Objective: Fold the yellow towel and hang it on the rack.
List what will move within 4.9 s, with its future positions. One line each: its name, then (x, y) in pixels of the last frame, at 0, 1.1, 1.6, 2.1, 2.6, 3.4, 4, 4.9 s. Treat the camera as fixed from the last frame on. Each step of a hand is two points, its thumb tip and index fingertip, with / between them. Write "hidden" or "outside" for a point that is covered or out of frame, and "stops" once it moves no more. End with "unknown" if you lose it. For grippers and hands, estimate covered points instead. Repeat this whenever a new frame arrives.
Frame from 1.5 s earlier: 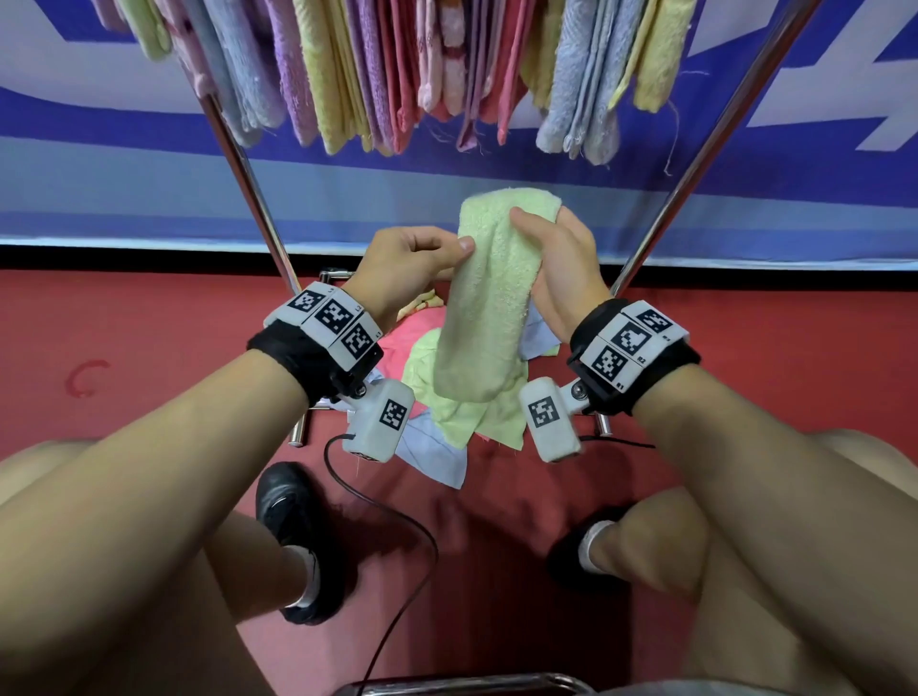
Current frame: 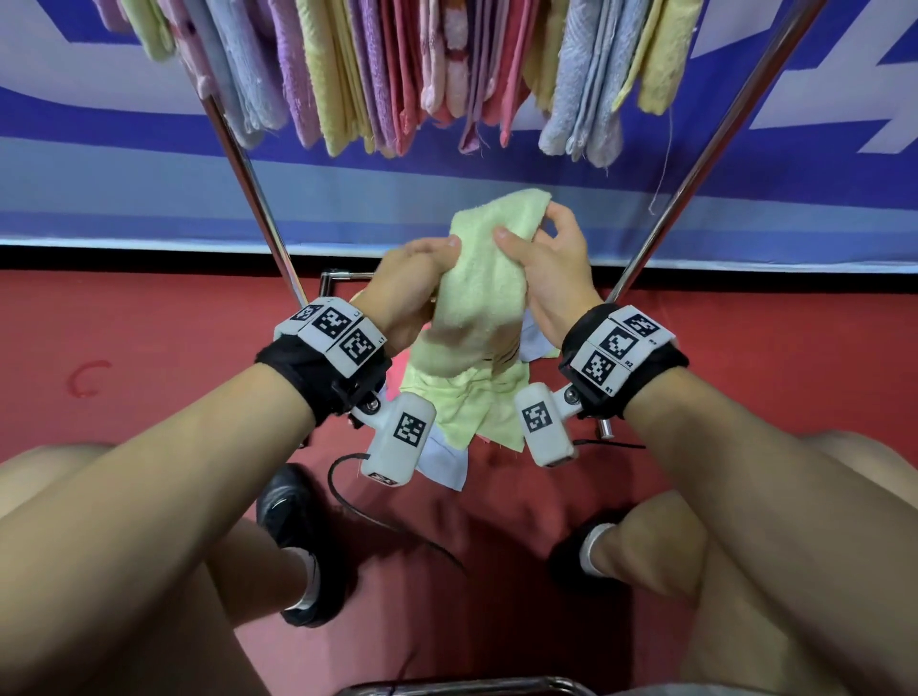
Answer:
pale yellow-green towel with stripes: (483, 280) (535, 312) outside outside outside outside outside outside
left hand: (461, 245)/(465, 252) (514, 288)/(507, 301) outside unknown
right hand: (494, 241)/(517, 218) (572, 245)/(575, 256) outside unknown

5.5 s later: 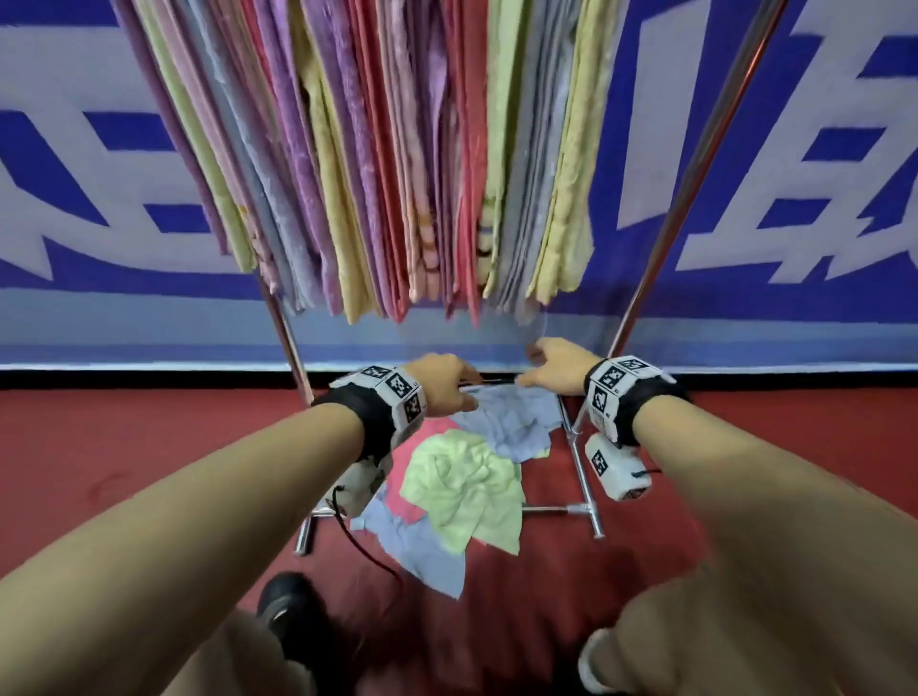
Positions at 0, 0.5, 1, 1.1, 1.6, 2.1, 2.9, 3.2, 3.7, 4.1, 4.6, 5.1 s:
plain pale yellow-green towel: (463, 488) (463, 488) (463, 488) (460, 468) (456, 475) (512, 445) (464, 426) (472, 414) (462, 429) (475, 418) (488, 420) (489, 428)
left hand: (476, 396)/(479, 378) (422, 465)/(419, 447) (417, 489)/(414, 460) (427, 496)/(427, 451) (464, 401)/(460, 406) (462, 391)/(462, 388) (448, 349)/(451, 364) (454, 342)/(461, 362) (461, 334)/(469, 360) (472, 358)/(455, 369) (497, 360)/(480, 355) (464, 374)/(466, 375)
right hand: (510, 377)/(528, 355) (454, 487)/(449, 478) (440, 492)/(434, 492) (437, 491)/(434, 486) (477, 428)/(491, 430) (488, 415)/(489, 367) (462, 366)/(478, 365) (499, 324)/(511, 325) (450, 372)/(460, 341) (485, 338)/(488, 334) (481, 345)/(498, 345) (475, 370)/(477, 363)

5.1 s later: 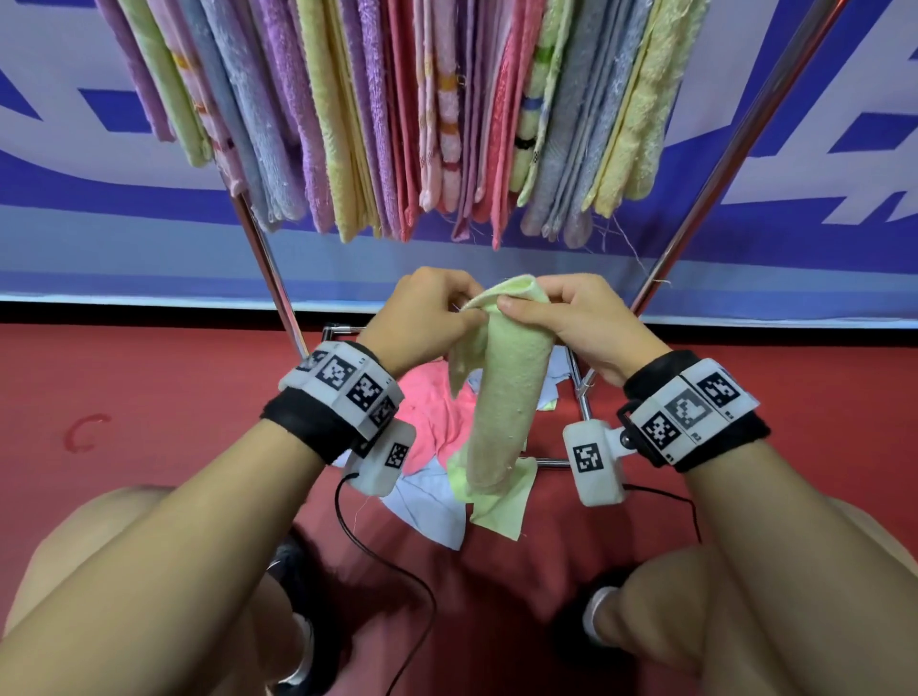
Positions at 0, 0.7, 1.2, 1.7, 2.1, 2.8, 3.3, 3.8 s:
plain pale yellow-green towel: (505, 380) (498, 381) (484, 375) (496, 380) (493, 387) (474, 396) (485, 389) (485, 363)
left hand: (483, 315)/(485, 316) (472, 313)/(456, 309) (445, 296)/(449, 277) (423, 323)/(486, 308) (443, 324)/(477, 301) (469, 306)/(476, 284) (491, 318)/(477, 318) (482, 275)/(487, 279)
right hand: (497, 309)/(499, 302) (517, 305)/(520, 295) (534, 285)/(533, 282) (531, 283)/(556, 280) (522, 294)/(531, 283) (490, 322)/(484, 309) (483, 315)/(490, 321) (509, 271)/(502, 272)

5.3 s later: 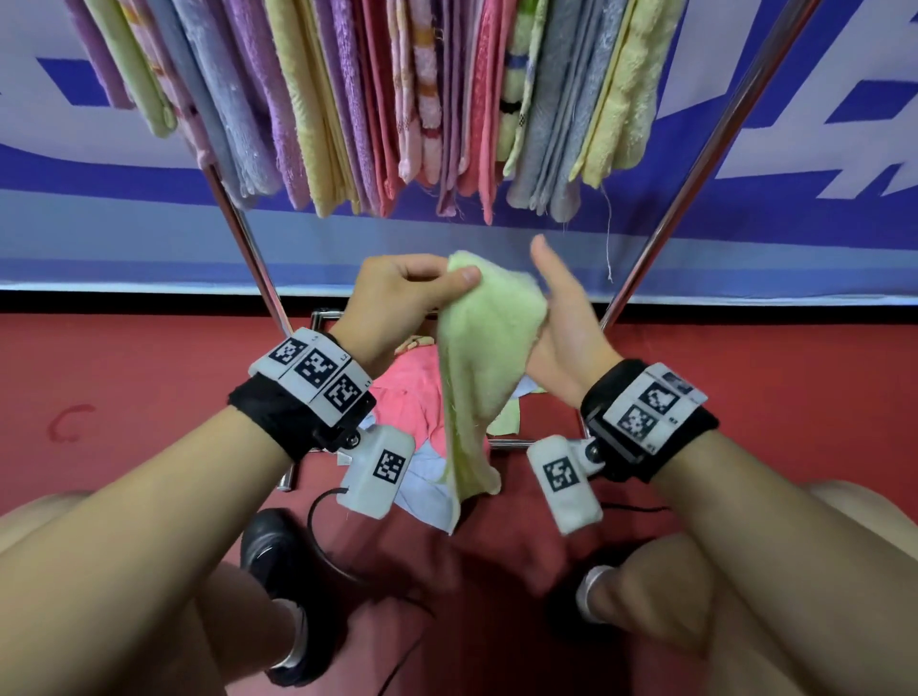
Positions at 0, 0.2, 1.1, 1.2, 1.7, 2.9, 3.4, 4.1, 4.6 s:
plain pale yellow-green towel: (482, 359) (456, 368) (496, 337) (496, 337) (454, 342) (490, 331) (476, 327) (467, 381) (487, 340)
left hand: (476, 279)/(472, 292) (454, 261)/(437, 285) (481, 295)/(464, 305) (479, 293)/(458, 302) (442, 250)/(407, 260) (472, 290)/(470, 307) (460, 267)/(462, 281) (459, 264)/(469, 284) (455, 256)/(444, 273)
right hand: (530, 253)/(474, 273) (480, 298)/(462, 295) (525, 267)/(515, 243) (529, 263)/(523, 235) (484, 282)/(470, 276) (510, 262)/(506, 249) (486, 278)/(507, 246) (496, 288)/(469, 310) (505, 296)/(496, 291)

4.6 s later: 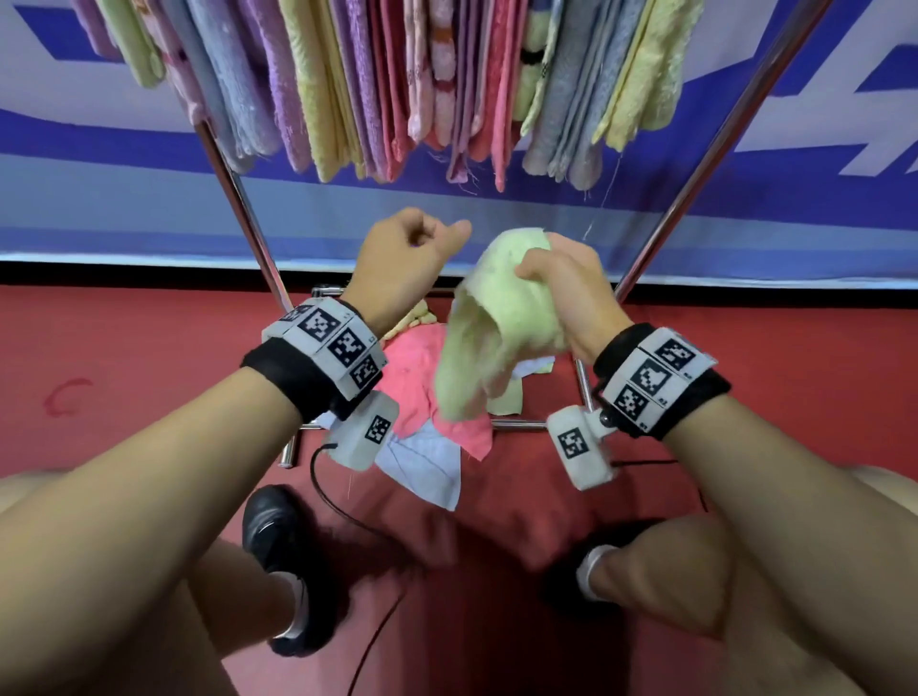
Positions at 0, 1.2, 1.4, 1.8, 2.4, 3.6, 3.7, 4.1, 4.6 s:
plain pale yellow-green towel: (496, 316) hidden outside outside outside outside outside outside outside

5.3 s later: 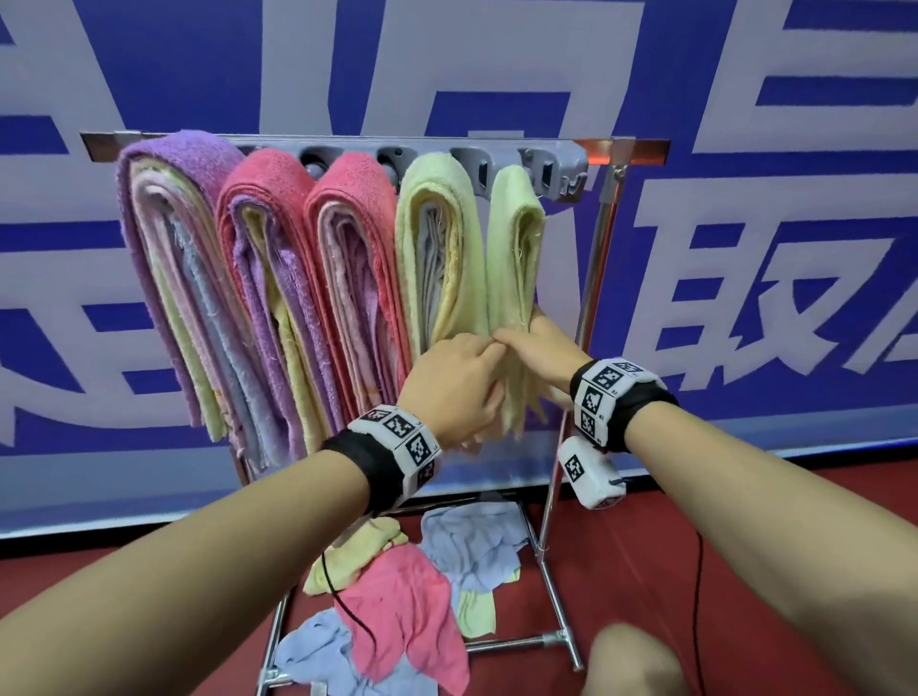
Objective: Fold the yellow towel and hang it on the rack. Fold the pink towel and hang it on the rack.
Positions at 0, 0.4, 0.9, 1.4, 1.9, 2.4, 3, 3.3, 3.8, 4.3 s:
plain pale yellow-green towel: (514, 287) (495, 388) stops
pink towel: (406, 613) (406, 613) (406, 613) (406, 613) (388, 597) (409, 567) (498, 549) (491, 552) (448, 560) (457, 557)
left hand: (501, 377)/(500, 352) (463, 471)/(475, 446) (401, 550)/(393, 527) (367, 630)/(356, 598) (370, 648)/(367, 615) (424, 539)/(412, 550) (462, 499)/(475, 467) (461, 477)/(467, 477) (445, 505)/(448, 471) (404, 487)/(407, 488)
right hand: (489, 333)/(496, 318) (468, 430)/(482, 404) (403, 564)/(430, 538) (402, 668)/(415, 628) (405, 650)/(406, 641) (427, 534)/(424, 515) (500, 486)/(490, 499) (461, 473)/(453, 481) (471, 495)/(477, 502) (476, 504)/(472, 509)

